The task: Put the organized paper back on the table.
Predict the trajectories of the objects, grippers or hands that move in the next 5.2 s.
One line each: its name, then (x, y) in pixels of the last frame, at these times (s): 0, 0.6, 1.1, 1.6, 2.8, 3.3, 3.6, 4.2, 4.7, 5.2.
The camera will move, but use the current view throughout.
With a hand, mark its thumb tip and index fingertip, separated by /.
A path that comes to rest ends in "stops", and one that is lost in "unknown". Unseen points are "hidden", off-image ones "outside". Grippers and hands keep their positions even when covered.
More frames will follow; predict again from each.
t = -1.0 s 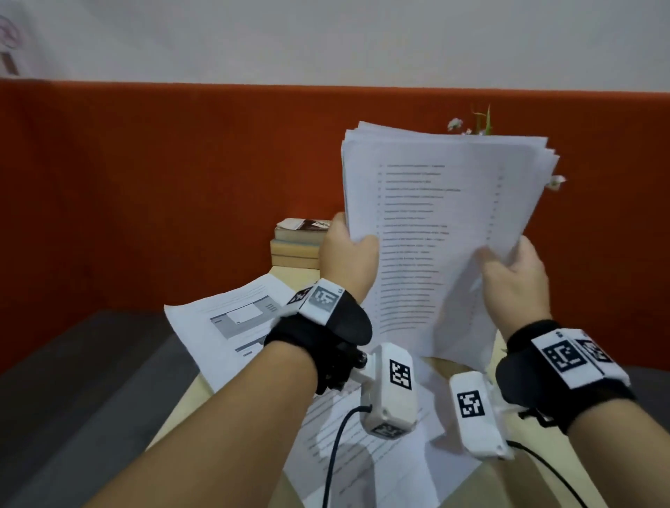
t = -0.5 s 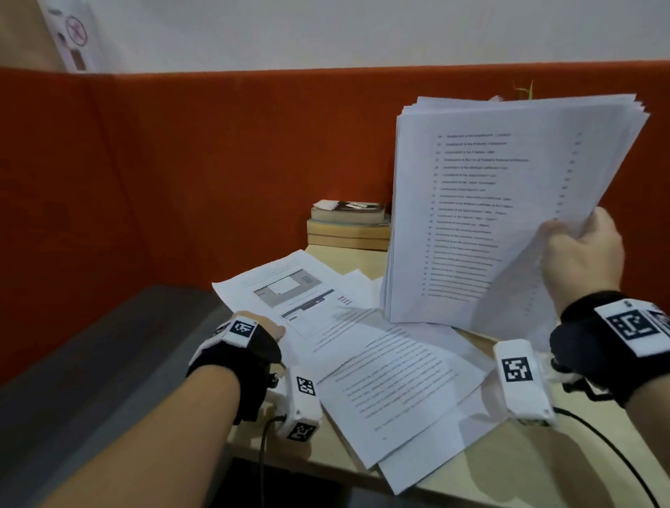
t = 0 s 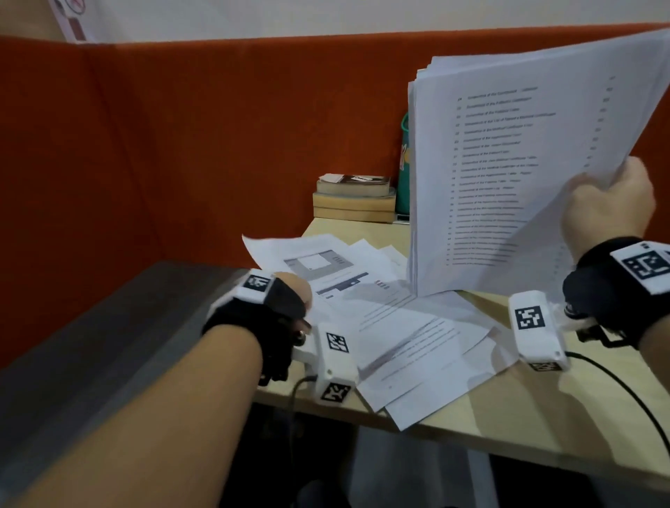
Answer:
thick stack of printed papers: (518, 173) (538, 192) (539, 188) (540, 181) (442, 183) (458, 190) (445, 169) (422, 233) (424, 224) (421, 225)
loose printed sheets with screenshots: (368, 303) (387, 296) (350, 184) (447, 128) hidden hidden hidden hidden hidden hidden
right hand: (586, 180)/(585, 158) (596, 201)/(596, 187) (596, 198)/(595, 182) (520, 187)/(517, 162) (496, 159)/(515, 144) (482, 170)/(478, 162) (508, 187)/(555, 171) (511, 213)/(523, 206) (528, 196)/(524, 155) (524, 192)/(533, 156)

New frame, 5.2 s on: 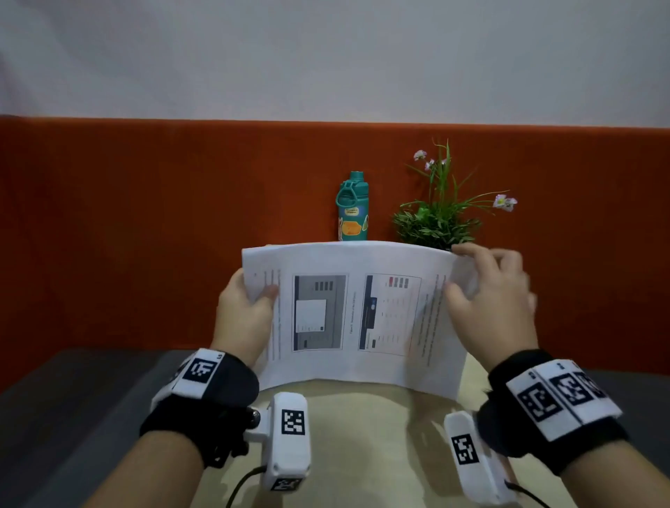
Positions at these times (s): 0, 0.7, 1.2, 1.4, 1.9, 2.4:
thick stack of printed papers: (359, 314) (383, 286) (376, 283) (376, 296) (376, 288) (376, 316)
left hand: (275, 282)/(266, 263) (324, 266)/(284, 243) (292, 262)/(291, 242) (301, 282)/(298, 254) (297, 295)/(294, 265) (295, 350)/(305, 296)
right hand: (450, 279)/(453, 245) (440, 272)/(442, 271) (446, 268)/(449, 247) (441, 270)/(439, 263) (438, 282)/(435, 266) (453, 346)/(443, 333)

